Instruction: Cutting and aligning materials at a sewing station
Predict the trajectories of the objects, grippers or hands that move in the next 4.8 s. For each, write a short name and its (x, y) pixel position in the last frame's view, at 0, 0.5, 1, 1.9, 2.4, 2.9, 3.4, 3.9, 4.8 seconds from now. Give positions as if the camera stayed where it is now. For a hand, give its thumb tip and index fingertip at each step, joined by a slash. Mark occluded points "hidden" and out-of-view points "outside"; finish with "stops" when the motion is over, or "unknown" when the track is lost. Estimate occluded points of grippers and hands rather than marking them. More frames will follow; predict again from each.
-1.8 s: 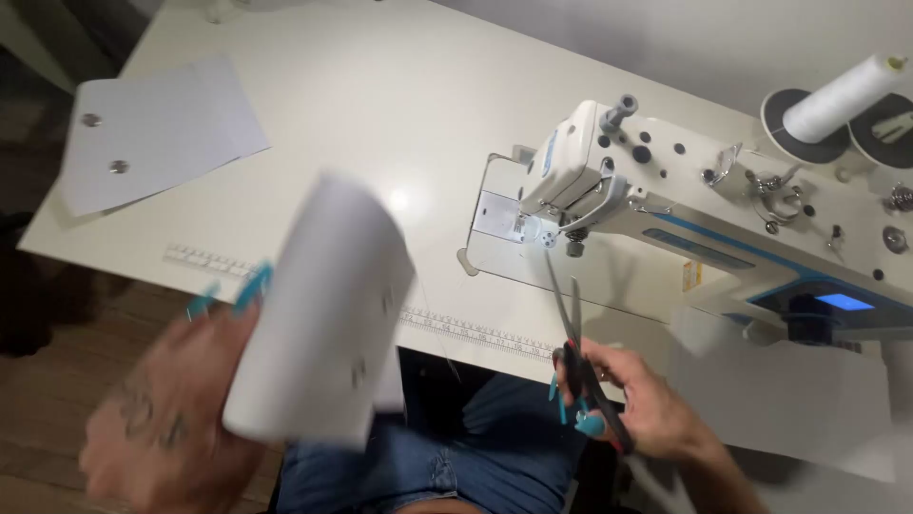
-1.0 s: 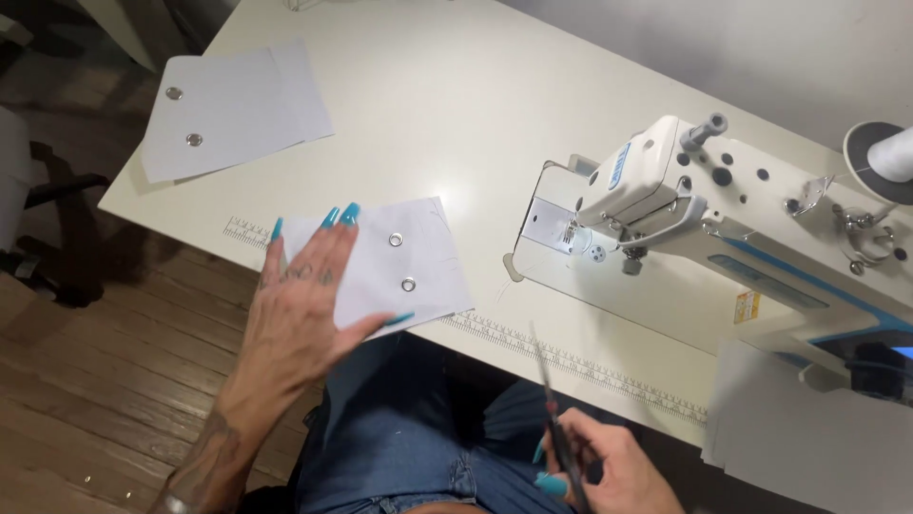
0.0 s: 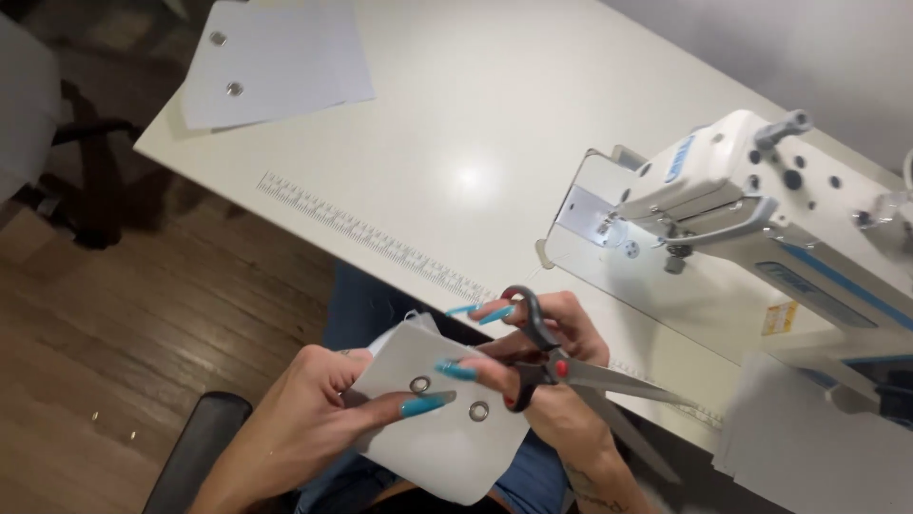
red and black scissors: (561, 368) (593, 273) (452, 431) (365, 378) (392, 356) (477, 344) (472, 419) (441, 398) (585, 359)
folded sewn white fabric with eyelets: (439, 407) (419, 433) (229, 405) (293, 412) (275, 418) (302, 449) (287, 442) (296, 451) (319, 346)
left hand: (422, 401)/(423, 413) (413, 435)/(410, 436) (257, 355)/(243, 374) (319, 398)/(287, 425) (307, 407)/(279, 434) (334, 432)/(273, 428) (324, 434)/(293, 445) (335, 450)/(300, 449) (343, 369)/(370, 354)
right hand: (467, 369)/(515, 317) (522, 257)/(571, 229) (452, 483)/(455, 446) (332, 452)/(327, 413) (358, 410)/(382, 404) (371, 367)/(418, 328) (466, 442)/(504, 409) (462, 408)/(488, 373) (497, 391)/(517, 354)

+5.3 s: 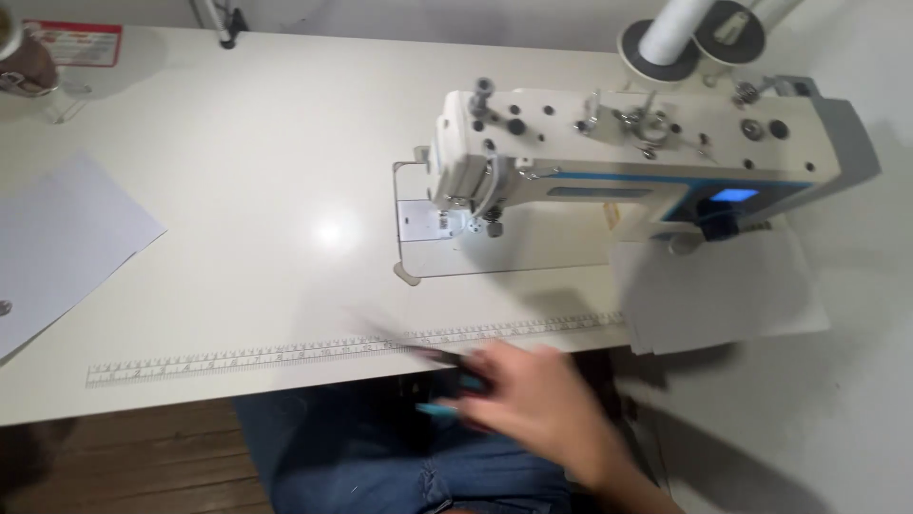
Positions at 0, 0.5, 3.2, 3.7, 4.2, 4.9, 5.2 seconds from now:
red and black scissors: (445, 358) (299, 270) hidden hidden hidden hidden hidden
white fabric square with two eyelets: (64, 250) (64, 250) (64, 250) (93, 258) (98, 270) (270, 332) (244, 350)
right hand: (452, 405)/(467, 370) (319, 275)/(312, 263) unknown

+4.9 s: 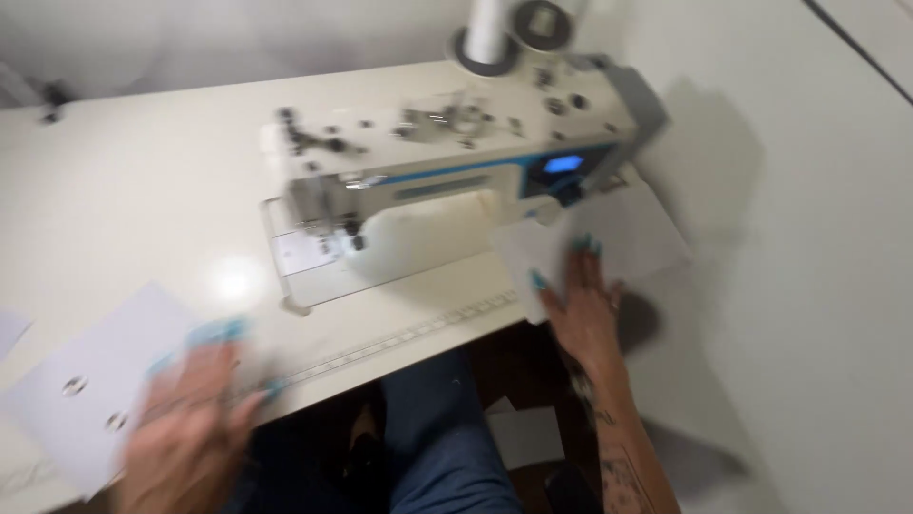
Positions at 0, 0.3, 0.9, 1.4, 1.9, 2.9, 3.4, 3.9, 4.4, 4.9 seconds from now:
white fabric square with two eyelets: (114, 385) (78, 409) (78, 409) (78, 409) (78, 409) outside outside outside outside (314, 426)
long plain white fabric strip: (599, 246) (599, 246) (599, 246) (590, 250) (486, 303) (278, 356) (297, 330) stops
left hand: (256, 394)/(232, 340) (304, 353)/(296, 296) (331, 343)/(325, 293) (285, 315)/(271, 265) (206, 289)/(171, 235) outside outside outside outside (233, 411)/(237, 416)
right hand: (538, 286)/(575, 253) (558, 283)/(561, 257) (540, 283)/(557, 255) (570, 277)/(568, 259) (458, 356)/(451, 326) (233, 436)/(225, 377) (381, 343)/(375, 342) (346, 474)/(314, 475) (332, 438)/(313, 450) (392, 411)/(389, 384)

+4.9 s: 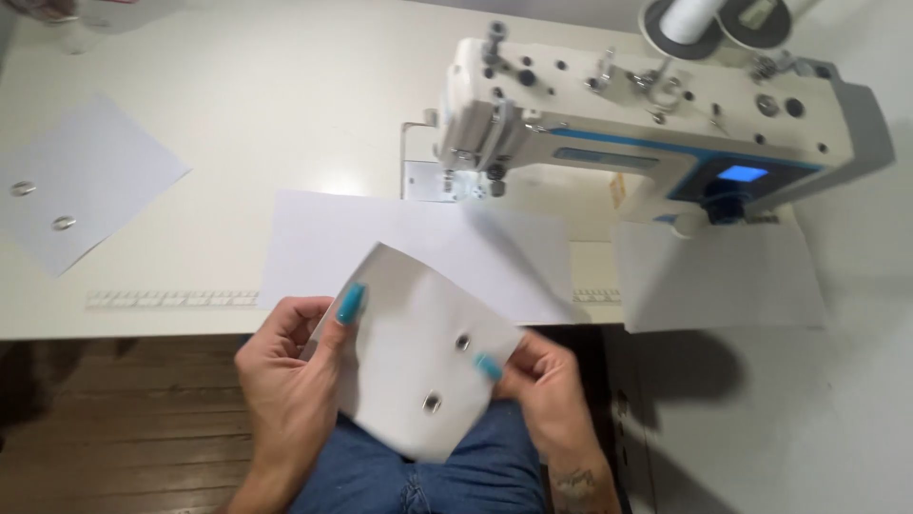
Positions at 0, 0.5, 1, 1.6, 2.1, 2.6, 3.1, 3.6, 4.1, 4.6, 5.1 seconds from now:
white fabric square with two eyelets: (421, 350) (518, 267) (516, 263) (448, 261) (450, 261) (453, 261) (443, 260) (442, 262) (429, 263) (423, 257) (437, 264)
long plain white fabric strip: (421, 246) (421, 246) (426, 260) (345, 272) (343, 273) (345, 269) (340, 269) (337, 270) (337, 265) (327, 258) (334, 270)
left hand: (356, 308)/(354, 313) (459, 253)/(443, 280) (418, 240)/(413, 203) (387, 295)/(385, 230) (392, 289)/(397, 228) (399, 285)/(396, 226) (387, 289)/(386, 228) (389, 289)/(387, 228) (342, 261)/(338, 208) (391, 323)/(390, 259) (417, 328)/(439, 271)
right hand: (482, 365)/(483, 338) (573, 240)/(588, 228) (568, 257)/(590, 235) (497, 261)/(520, 237) (517, 327)/(514, 300) (504, 340)/(503, 316) (504, 340)/(503, 314) (503, 339)/(503, 316) (502, 338)/(500, 315) (500, 336)/(498, 319) (501, 328)/(499, 318)

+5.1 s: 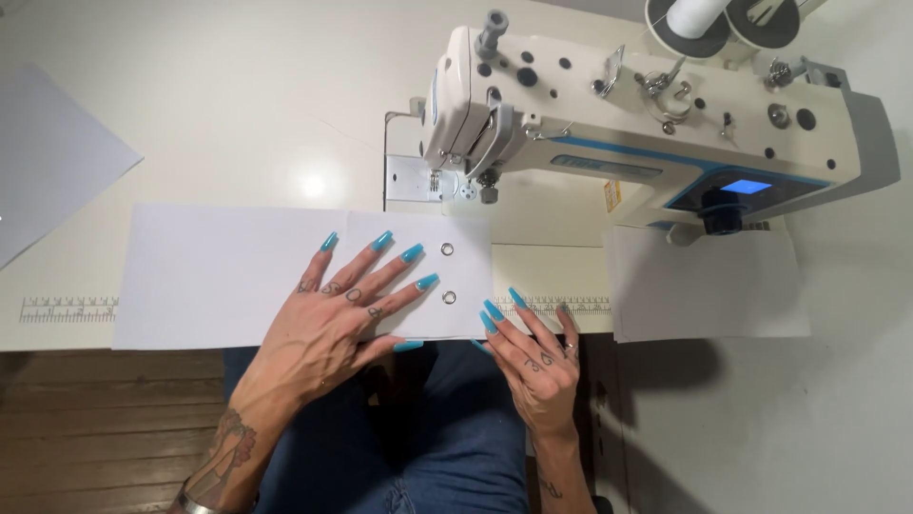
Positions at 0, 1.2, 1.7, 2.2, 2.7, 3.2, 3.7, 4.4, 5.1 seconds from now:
white fabric square with two eyelets: (421, 277) (374, 243) (364, 247) (367, 235) stops
long plain white fabric strip: (307, 277) (249, 251) (246, 253) (246, 237) (257, 235) (257, 231) (255, 235) stops
left hand: (397, 339)/(422, 279) (346, 307)/(377, 251) (341, 309)/(368, 247) (340, 300)/(366, 242) (343, 295)/(374, 240) (346, 293)/(374, 239) (343, 292)/(375, 240) stops
right hand: (487, 338)/(486, 330) (443, 337)/(443, 298) (435, 337)/(435, 299) (430, 333)/(435, 294) (438, 329)/(440, 293) (434, 326)/(442, 289) stops

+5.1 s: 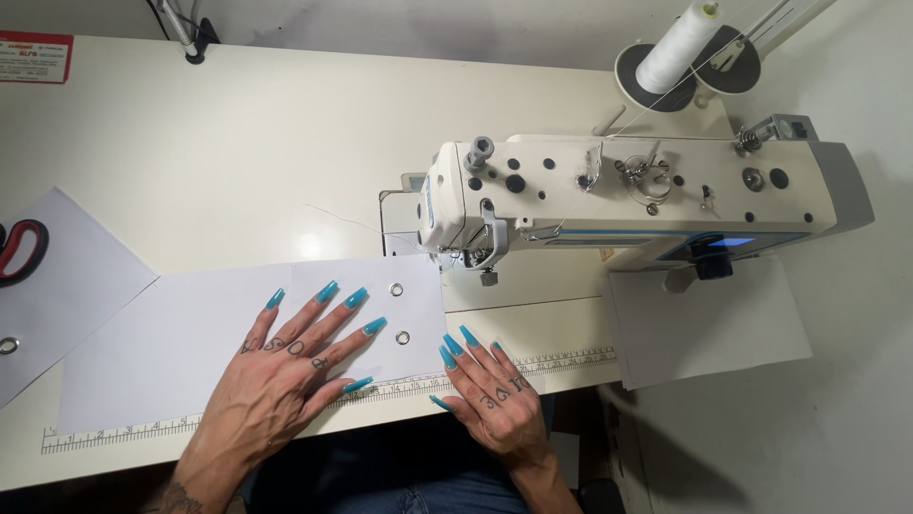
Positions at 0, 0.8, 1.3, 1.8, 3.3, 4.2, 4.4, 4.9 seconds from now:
long plain white fabric strip: (258, 340) (271, 333) (268, 332) (264, 336) (257, 344) (254, 346) (246, 354) (249, 354)
left hand: (348, 380)/(375, 325) (301, 346)/(289, 281) (301, 351)/(287, 286) (301, 353)/(285, 289) (300, 352)/(278, 287) (299, 360)/(274, 291) (308, 361)/(276, 292) (309, 364)/(277, 295)
right hand: (443, 400)/(447, 367) (456, 387)/(465, 355) (445, 402)/(448, 363) (446, 397)/(447, 365) (436, 407)/(440, 369) (440, 411)/(441, 372) (435, 415)/(437, 372) (438, 419)/(439, 383)

